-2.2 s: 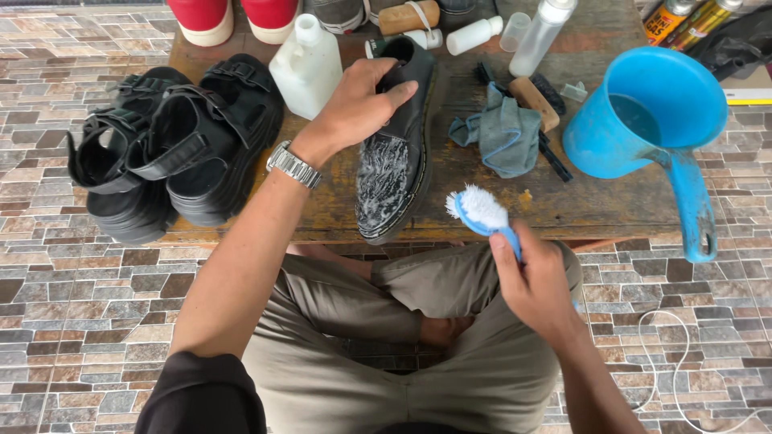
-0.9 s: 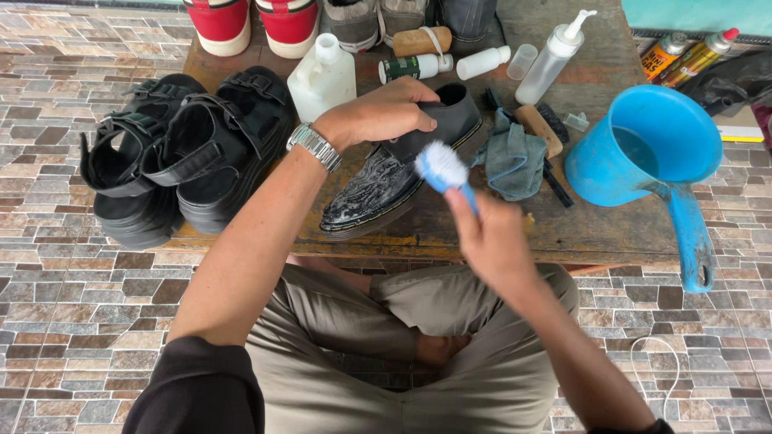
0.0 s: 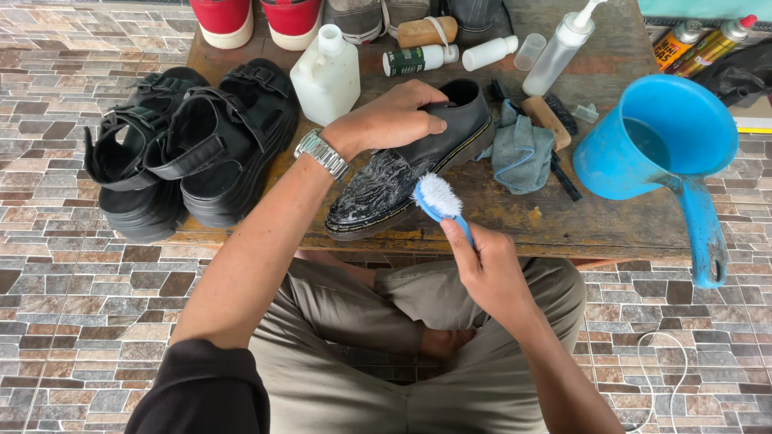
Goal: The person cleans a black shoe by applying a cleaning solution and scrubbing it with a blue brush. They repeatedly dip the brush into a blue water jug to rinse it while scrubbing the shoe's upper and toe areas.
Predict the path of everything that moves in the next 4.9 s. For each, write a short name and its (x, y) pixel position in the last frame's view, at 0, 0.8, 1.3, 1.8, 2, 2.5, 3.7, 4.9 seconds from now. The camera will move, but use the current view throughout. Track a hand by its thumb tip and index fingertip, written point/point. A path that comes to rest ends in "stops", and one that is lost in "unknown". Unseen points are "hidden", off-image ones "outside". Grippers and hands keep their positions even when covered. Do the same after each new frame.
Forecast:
black leather shoe: (408, 164) (405, 161) (407, 164) (408, 164) (405, 164) (406, 167) (423, 195) (409, 174)
blue scrub brush with white bristles: (449, 211) (436, 217) (453, 198) (449, 185) (450, 183) (451, 182) (665, 126) (708, 136)
left hand: (442, 128)/(436, 135) (443, 125)/(438, 133) (453, 119)/(454, 132) (449, 109)/(454, 121) (444, 105)/(457, 118) (442, 113)/(456, 115) (466, 153)/(458, 157) (443, 125)/(446, 121)
right hand: (447, 229)/(476, 260) (434, 236)/(464, 266) (451, 213)/(470, 255) (445, 199)/(456, 245) (448, 195)/(456, 244) (448, 195)/(468, 239) (662, 132)/(670, 126) (707, 148)/(720, 135)

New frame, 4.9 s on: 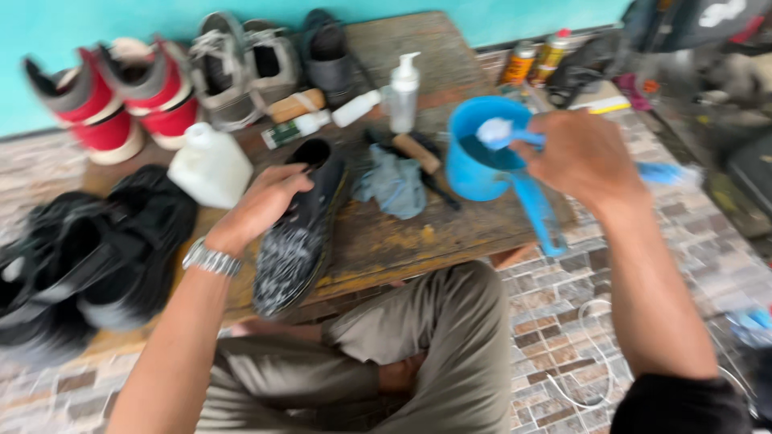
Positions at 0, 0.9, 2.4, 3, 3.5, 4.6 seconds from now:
black leather shoe: (298, 229) (301, 232) (293, 229) (255, 234) (257, 234) (266, 232)
blue scrub brush with white bristles: (516, 136) (341, 193) (345, 186) (314, 231) (323, 205) (318, 241)
left hand: (309, 181)/(321, 176) (314, 171)/(326, 172) (297, 171)/(312, 182) (276, 173)/(249, 196) (282, 177)/(270, 198) (299, 185)/(290, 204)
right hand: (516, 146)/(528, 133) (345, 204)/(373, 229) (342, 202)/(367, 236) (314, 237)/(343, 271) (322, 212)/(341, 246) (317, 258)/(334, 293)

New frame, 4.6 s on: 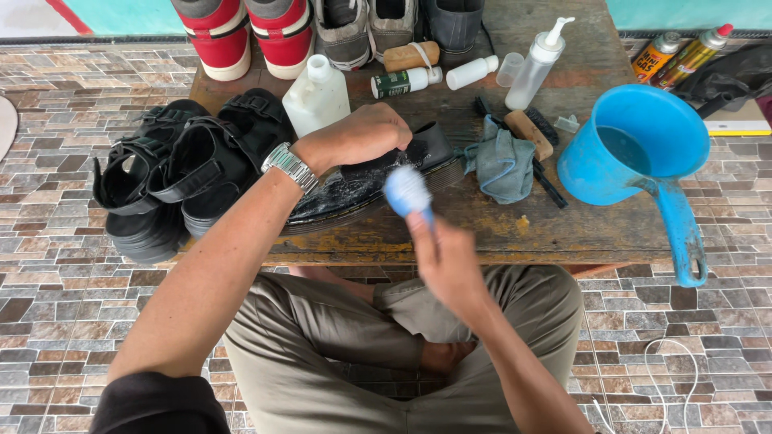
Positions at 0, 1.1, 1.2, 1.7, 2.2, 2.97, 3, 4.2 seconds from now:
black leather shoe: (359, 183) (362, 187) (362, 191) (362, 194) (360, 193) (363, 191) (363, 191) (362, 199)
blue scrub brush with white bristles: (416, 205) (443, 179) (452, 175) (437, 185) (439, 194) (453, 196) (445, 203) (466, 177)
right hand: (413, 222)/(419, 261) (442, 192)/(444, 237) (448, 190)/(444, 236) (433, 200)/(434, 245) (436, 209)/(446, 251) (451, 205)/(465, 254) (444, 210)/(459, 259) (467, 188)/(475, 238)

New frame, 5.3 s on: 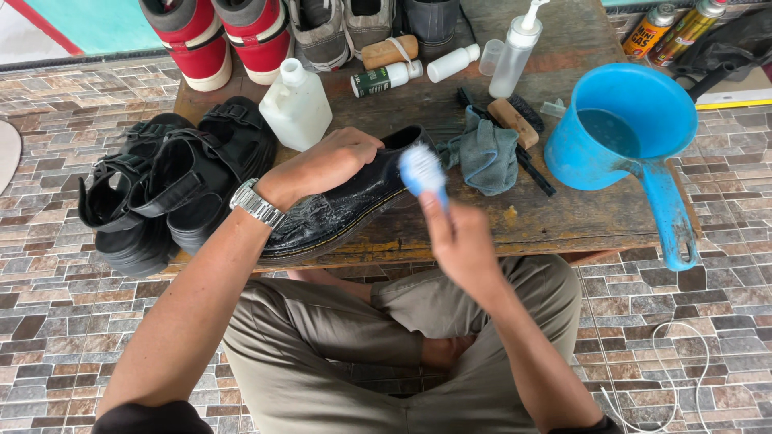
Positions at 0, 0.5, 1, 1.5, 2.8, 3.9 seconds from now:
black leather shoe: (350, 203) (351, 201) (353, 214) (367, 228) (368, 232) (346, 215)
blue scrub brush with white bristles: (431, 186) (420, 197) (477, 182) (480, 197) (465, 199) (458, 202)
left hand: (370, 145)/(360, 167) (376, 151)/(372, 180) (387, 178)/(400, 181) (415, 189)/(412, 167) (429, 195)/(439, 180) (411, 201)/(422, 181)
right hand: (427, 201)/(430, 247) (417, 213)/(428, 254) (479, 192)/(475, 237) (481, 201)/(472, 244) (474, 210)/(453, 240) (467, 206)/(457, 245)

